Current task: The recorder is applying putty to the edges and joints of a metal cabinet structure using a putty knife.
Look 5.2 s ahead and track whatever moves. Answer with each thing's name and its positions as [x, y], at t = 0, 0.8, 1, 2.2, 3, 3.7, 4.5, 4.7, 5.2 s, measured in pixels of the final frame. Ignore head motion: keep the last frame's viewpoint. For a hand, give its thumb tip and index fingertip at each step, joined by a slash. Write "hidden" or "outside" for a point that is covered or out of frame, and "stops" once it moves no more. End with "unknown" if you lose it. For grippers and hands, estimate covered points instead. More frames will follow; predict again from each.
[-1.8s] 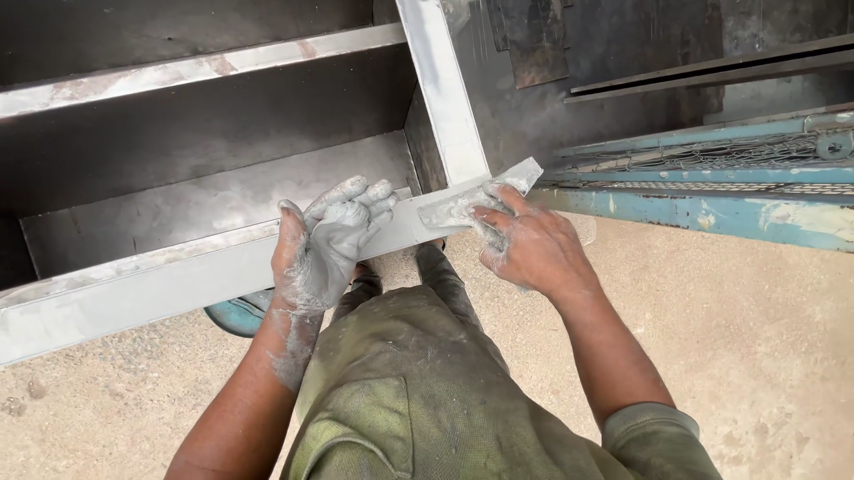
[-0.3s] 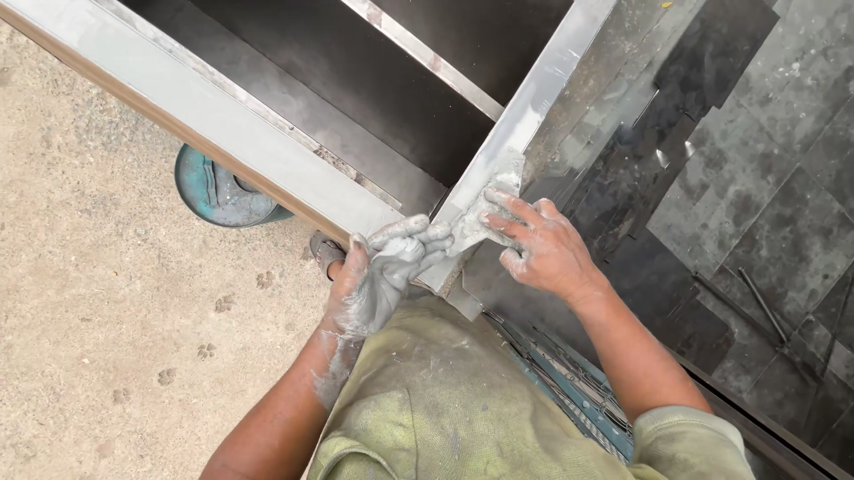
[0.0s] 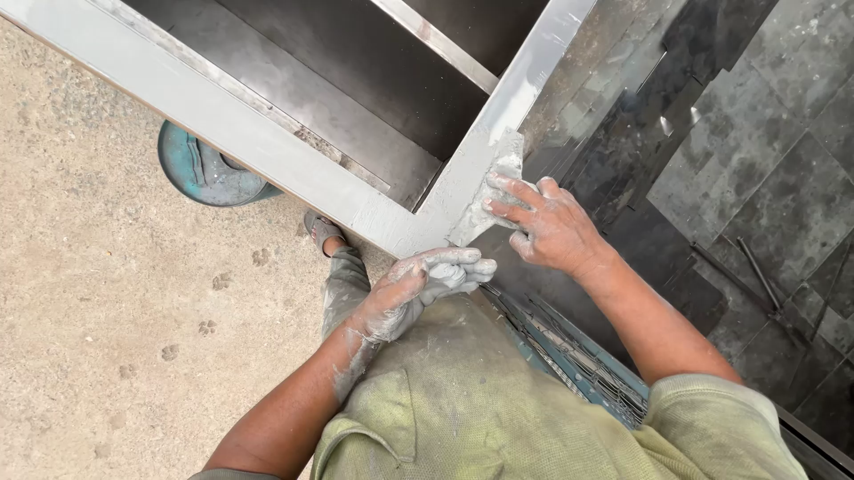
wide putty knife: [492, 193] [549, 158] [521, 104] [391, 302] [409, 392] [456, 219] [484, 237] [515, 322] [563, 126]
left hand: [421, 280]/[476, 263] [431, 254]/[483, 241] [439, 244]/[484, 231] [224, 207]/[313, 260] [396, 126]/[487, 136] outside [250, 85]/[317, 56] [358, 50]/[407, 16] [291, 130]/[368, 107]
right hand: [518, 246]/[494, 216] [570, 200]/[550, 174] [547, 143]/[530, 111] [377, 328]/[395, 303] [438, 448]/[409, 356] [508, 244]/[474, 199] [443, 267]/[458, 242] [465, 334]/[474, 302] [565, 131]/[561, 111]

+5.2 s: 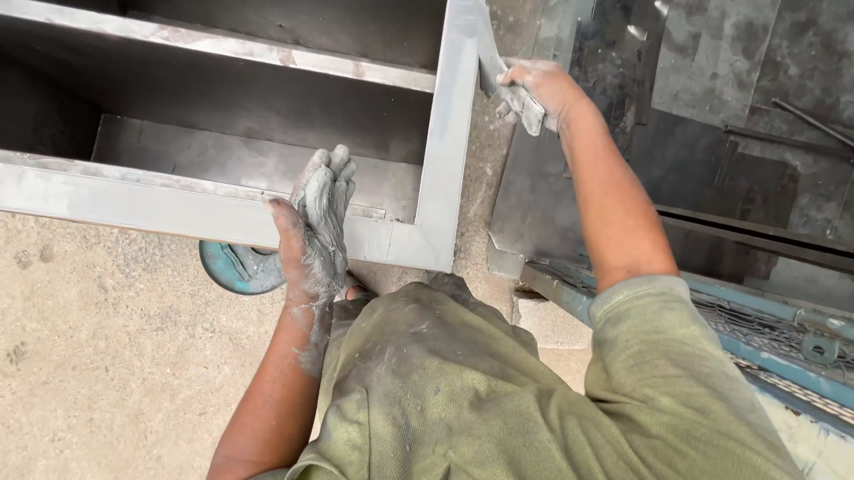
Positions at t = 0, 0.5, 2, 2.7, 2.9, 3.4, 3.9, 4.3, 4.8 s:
wide putty knife: [504, 83] [460, 357] [165, 181] [306, 227] [321, 291] [445, 110] [441, 204] [378, 341] [332, 227]
left hand: [262, 200]/[320, 152] [183, 181]/[277, 142] outside/[46, 171] [103, 221]/[211, 192] [134, 171]/[255, 148] [122, 253]/[236, 159] [131, 350]/[209, 250] [183, 311]/[183, 237] [149, 428]/[166, 325]
right hand: [506, 86]/[498, 70] [448, 372]/[453, 329] [143, 197]/[180, 176] [304, 287]/[319, 212] [317, 341]/[330, 279] [448, 150]/[458, 116] [452, 250]/[472, 209] [399, 355]/[386, 304] [378, 252]/[341, 226]

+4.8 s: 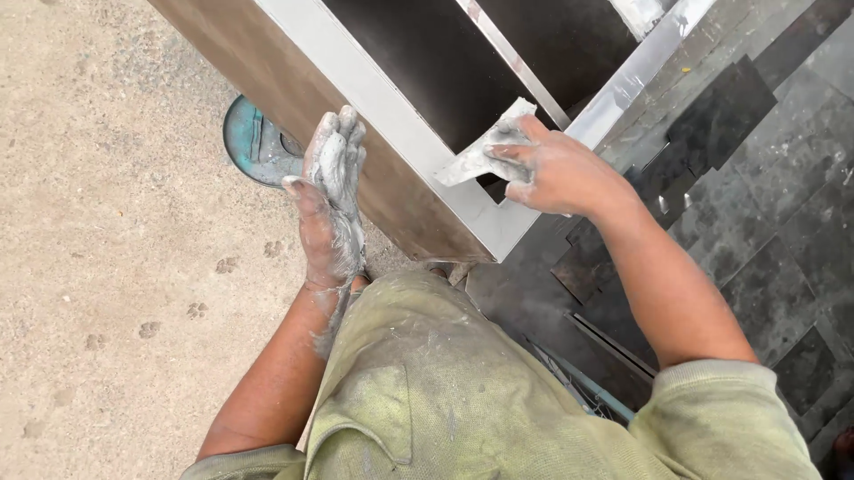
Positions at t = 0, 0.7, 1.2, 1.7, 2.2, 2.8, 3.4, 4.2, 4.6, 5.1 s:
wide putty knife: [490, 149] [590, 239] [597, 149] [704, 172] [842, 58] outside outside outside outside outside
left hand: [292, 181]/[328, 116] [376, 203]/[396, 126] [394, 229]/[410, 159] [541, 85]/[552, 55] outside outside outside outside outside outside
right hand: [514, 193]/[493, 154] [613, 274]/[589, 237] [595, 161]/[583, 145] [707, 202]/[682, 167] outside/[819, 60] outside outside outside outside outside

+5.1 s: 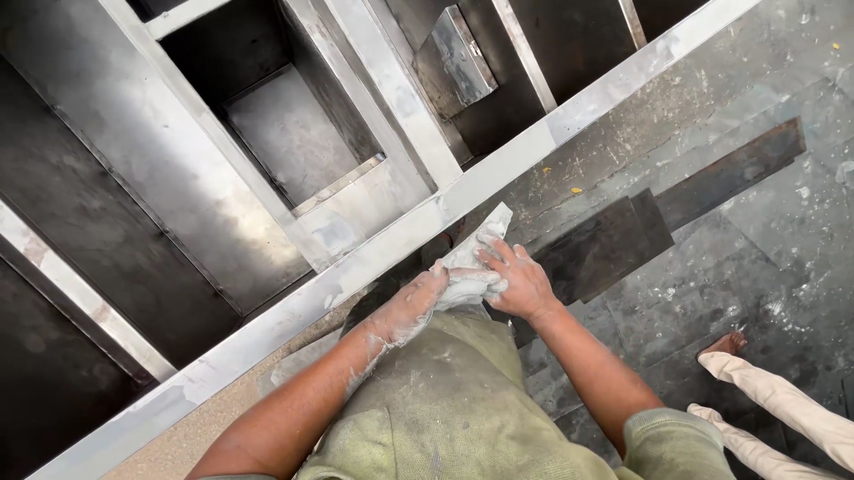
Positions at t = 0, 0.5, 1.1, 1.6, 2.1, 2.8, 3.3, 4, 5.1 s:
wide putty knife: [478, 247] [425, 257] [403, 309] [383, 260] [415, 308] [458, 274] [364, 236] [466, 208] [485, 161]
left hand: [445, 264]/[481, 278] [414, 307]/[454, 317] [347, 266]/[409, 227] [243, 264]/[342, 224] [229, 276]/[314, 242] [168, 305]/[265, 248] [340, 455]/[376, 340] outside/[428, 382] [419, 444]/[414, 344]
right hand: [479, 281]/[474, 243] [432, 292]/[431, 253] [404, 358]/[401, 303] [402, 311]/[390, 269] [421, 339]/[411, 302] [469, 309]/[453, 273] [423, 255]/[401, 254] [506, 206]/[473, 219] [529, 159]/[475, 168]

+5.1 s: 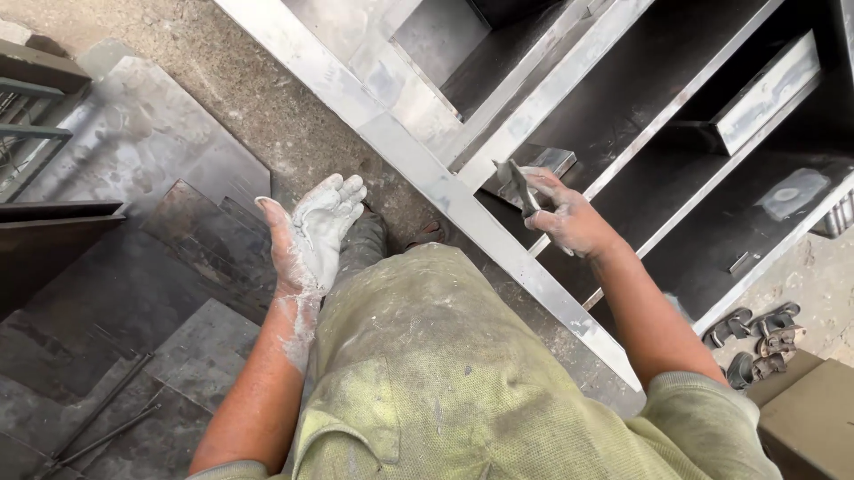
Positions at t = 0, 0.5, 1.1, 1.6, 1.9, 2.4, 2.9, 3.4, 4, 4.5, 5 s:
wide putty knife: [522, 192] [352, 33] [339, 24] [448, 113] [504, 128] [567, 214] [478, 160] [504, 141] [557, 151] [502, 196] [486, 156]
left hand: [258, 199]/[340, 175] [147, 80]/[255, 72] [105, 31]/[223, 34] [158, 51]/[262, 56] [279, 87]/[369, 79] [337, 117]/[441, 59] [422, 205]/[463, 198] [452, 221]/[488, 229] [437, 216]/[475, 219] [436, 239]/[476, 246] [457, 229]/[499, 238]
right hand: [535, 226]/[512, 186] [352, 36]/[356, 38] [334, 22]/[344, 27] [446, 99]/[444, 112] [503, 154]/[489, 122] [576, 235]/[554, 190] [491, 201]/[474, 174] [520, 183]/[503, 152] [560, 184]/[544, 156] [510, 230]/[487, 209] [503, 198]/[481, 173]

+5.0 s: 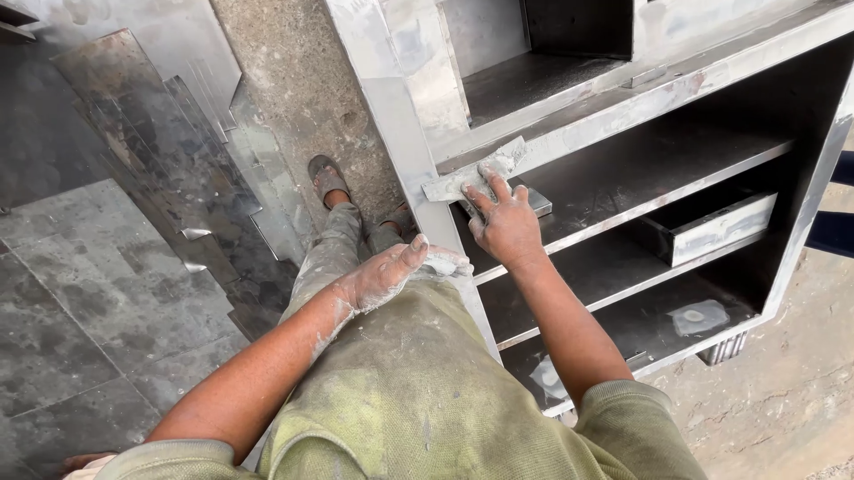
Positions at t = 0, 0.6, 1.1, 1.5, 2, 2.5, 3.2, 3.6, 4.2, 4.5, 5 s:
wide putty knife: [476, 176] [521, 155] [562, 165] [563, 144] [544, 189] [658, 132] [509, 199] [514, 234] [485, 13] [445, 3] [443, 40]
left hand: [420, 243]/[456, 267] [414, 210]/[454, 239] [415, 194]/[459, 229] [424, 198]/[465, 229] [504, 121]/[561, 157] outside [306, 105]/[344, 82] [311, 19]/outside outside outside outside
right hand: [473, 225]/[464, 190] [516, 201]/[517, 162] [551, 212]/[557, 172] [559, 186]/[565, 146] [546, 248]/[561, 196] [623, 163]/[641, 130] [492, 219]/[487, 206] [502, 278]/[502, 223] [468, 44]/outside [432, 66]/[432, 17] [430, 76]/[430, 30]

